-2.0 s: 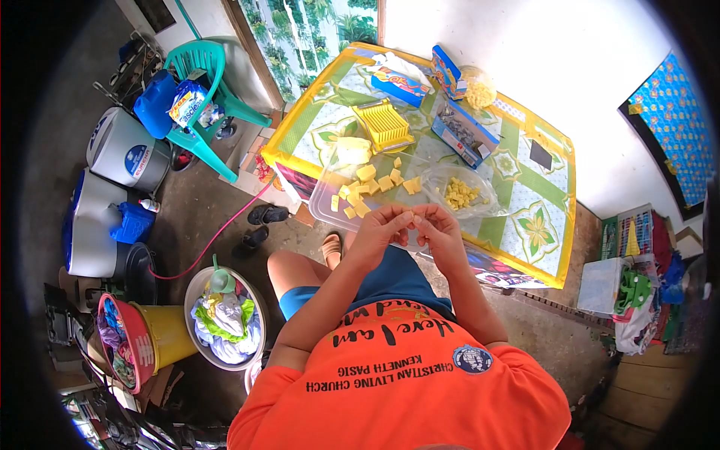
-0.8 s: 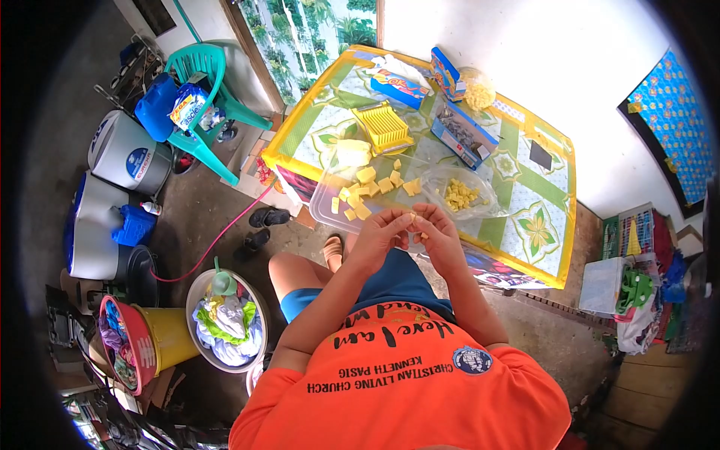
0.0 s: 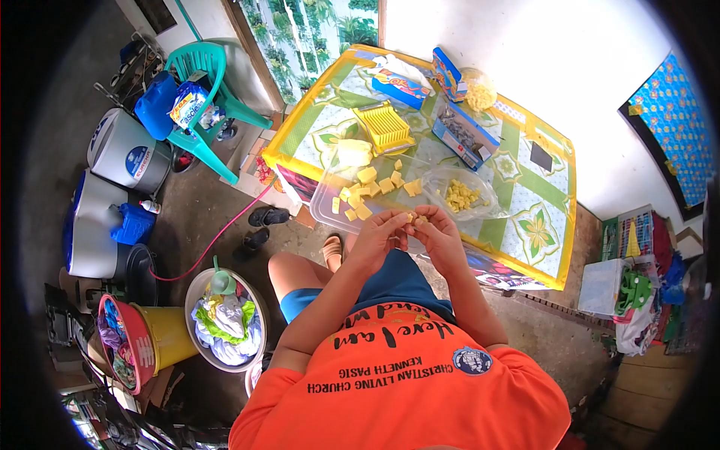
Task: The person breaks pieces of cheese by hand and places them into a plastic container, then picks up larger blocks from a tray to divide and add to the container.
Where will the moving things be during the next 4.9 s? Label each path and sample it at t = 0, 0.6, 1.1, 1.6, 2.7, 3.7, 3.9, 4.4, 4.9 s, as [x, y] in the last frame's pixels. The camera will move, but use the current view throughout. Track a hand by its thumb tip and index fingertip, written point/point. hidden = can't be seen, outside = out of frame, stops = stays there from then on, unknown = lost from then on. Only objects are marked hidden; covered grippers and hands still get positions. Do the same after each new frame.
small yellow cheese piece: [415, 218] [415, 217] [412, 213] [422, 212] [475, 199] [457, 204] [460, 204] [474, 206] [494, 203]
left hand: [403, 214]/[411, 219] [404, 216]/[414, 217] [394, 212]/[411, 211] [404, 218]/[411, 210] [471, 198]/[470, 197] [452, 202]/[453, 205] [451, 204]/[453, 207] [466, 204]/[469, 207] [475, 190]/[475, 185]
right hand: [421, 220]/[418, 211] [427, 213]/[421, 210] [430, 211]/[422, 203] [434, 212]/[436, 199] [478, 206]/[478, 196] [460, 210]/[461, 198] [466, 209]/[467, 198] [485, 207]/[482, 199] [501, 206]/[500, 197]

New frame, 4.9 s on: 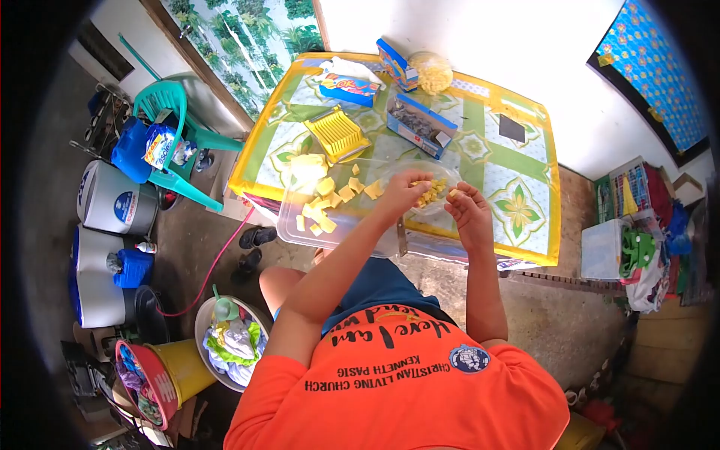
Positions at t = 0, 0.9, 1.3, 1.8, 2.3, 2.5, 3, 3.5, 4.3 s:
small yellow cheese piece: [453, 193] [417, 197] [418, 198] [415, 200] [384, 204] [377, 208] [367, 211] [353, 225] [346, 228]
left hand: [430, 184]/[432, 177] [402, 190]/[405, 185] [412, 198]/[414, 196] [402, 198]/[408, 194] [377, 202]/[381, 197] [369, 207]/[372, 201] [354, 215]/[357, 203] [349, 234]/[350, 221] [337, 230]/[346, 226]
right hand: [462, 195]/[460, 185] [429, 201]/[428, 189] [423, 206]/[423, 195] [427, 203]/[424, 193] [430, 185]/[433, 176] [395, 212]/[396, 198] [380, 216]/[375, 204] [361, 232]/[360, 218] [352, 238]/[350, 219]

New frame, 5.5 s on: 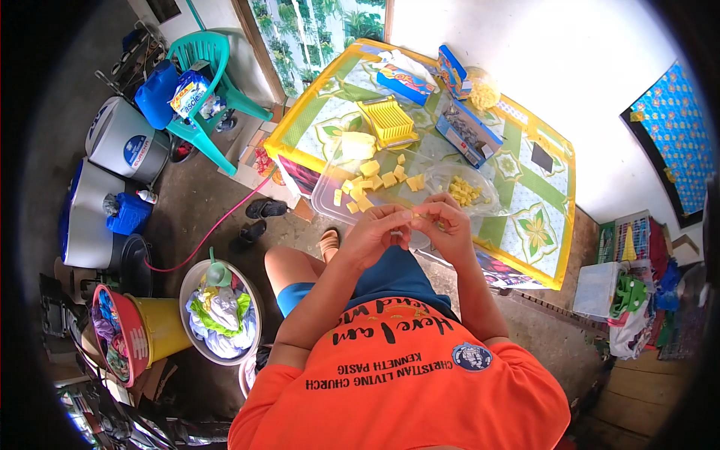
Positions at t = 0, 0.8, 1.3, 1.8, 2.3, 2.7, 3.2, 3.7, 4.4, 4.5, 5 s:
yellow cheese block: [399, 173] [399, 173] [399, 173] [399, 173] [398, 196] [397, 203] [371, 207] [382, 209] [393, 213] stops
left hand: [404, 209]/[410, 220] [388, 208]/[399, 208] [371, 204]/[380, 204] [367, 206]/[375, 206] [383, 206]/[380, 191] [387, 211]/[388, 199] [371, 208]/[369, 194] [388, 211]/[381, 196] [390, 211]/[391, 218] stops
right hand: [416, 223]/[417, 210] [470, 190]/[472, 177] [416, 212]/[415, 198] [400, 184]/[397, 165] [407, 199]/[404, 183] [408, 206]/[403, 191] [397, 208]/[396, 188] [390, 210]/[385, 201] [401, 213]/[396, 205] stops

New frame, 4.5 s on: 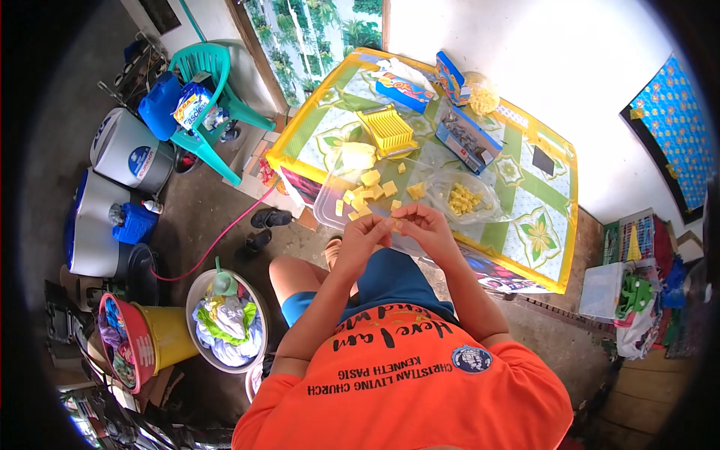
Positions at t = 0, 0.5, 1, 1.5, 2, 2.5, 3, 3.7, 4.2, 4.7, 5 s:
yellow cheese block: [393, 224] [396, 225] [396, 222] [396, 222] [394, 219] [394, 219] [393, 218] [392, 218] [391, 218] [417, 205] [448, 193]
right hand: [400, 223]/[395, 216] [403, 225]/[399, 215] [404, 221]/[401, 214] [403, 220]/[400, 215] [403, 220]/[399, 215] [401, 221]/[399, 215] [400, 221]/[399, 214] [401, 221]/[400, 214] [400, 220]/[398, 213] [426, 203]/[425, 198] [456, 190]/[455, 186]

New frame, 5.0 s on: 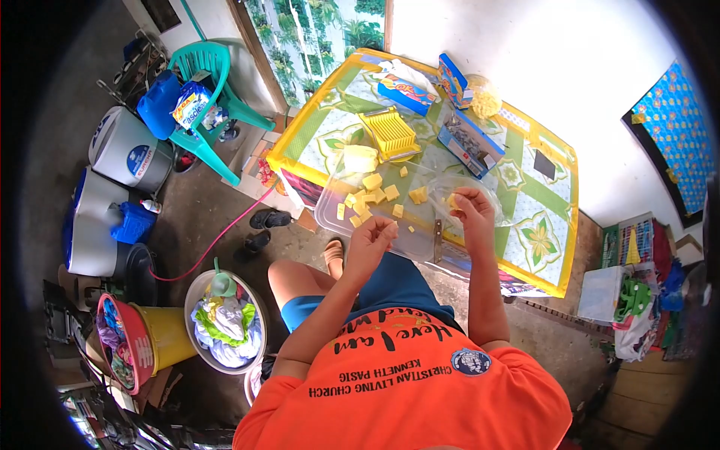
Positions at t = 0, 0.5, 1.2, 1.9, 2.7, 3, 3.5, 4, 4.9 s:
yellow cheese block: [453, 201] [470, 200] [465, 205] [420, 225] [415, 227] [412, 230] [394, 235] hidden hidden
left hand: [393, 226]/[395, 227] [400, 229]/[400, 229] [396, 233]/[400, 225] [407, 221]/[409, 222] [403, 222]/[411, 228] [403, 225]/[408, 231] [394, 236]/[399, 223] [388, 230]/[394, 219] [374, 226]/[385, 227]
right hand: [459, 197]/[459, 192] [478, 196]/[477, 191] [472, 198]/[468, 197] [429, 228]/[426, 212] [425, 229]/[419, 216] [421, 232]/[416, 222] [465, 199]/[463, 192] [470, 201]/[474, 197] [420, 222]/[420, 211]

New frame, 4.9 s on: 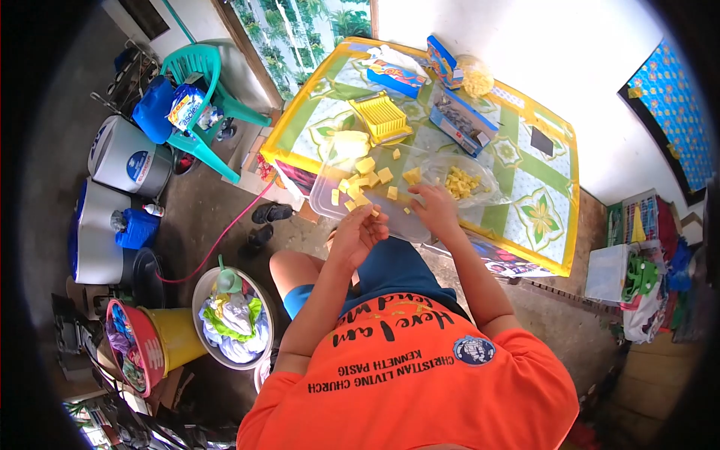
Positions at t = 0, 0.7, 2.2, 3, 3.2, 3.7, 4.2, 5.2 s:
tiny yellow cheese cube: [407, 210] [398, 204] [384, 209] [378, 209] [378, 209] [380, 213] stops
left hand: [366, 207]/[377, 208] [372, 214]/[368, 200] [382, 215]/[382, 197] [376, 215]/[376, 201] [375, 215]/[377, 205] [375, 218]/[380, 207] [377, 221]/[386, 213] [372, 216]/[382, 221]
right hand: [414, 202]/[414, 191] [402, 203]/[400, 192] [393, 211]/[391, 200] [387, 214]/[383, 207] [387, 214]/[384, 209] [388, 216]/[387, 209] stops

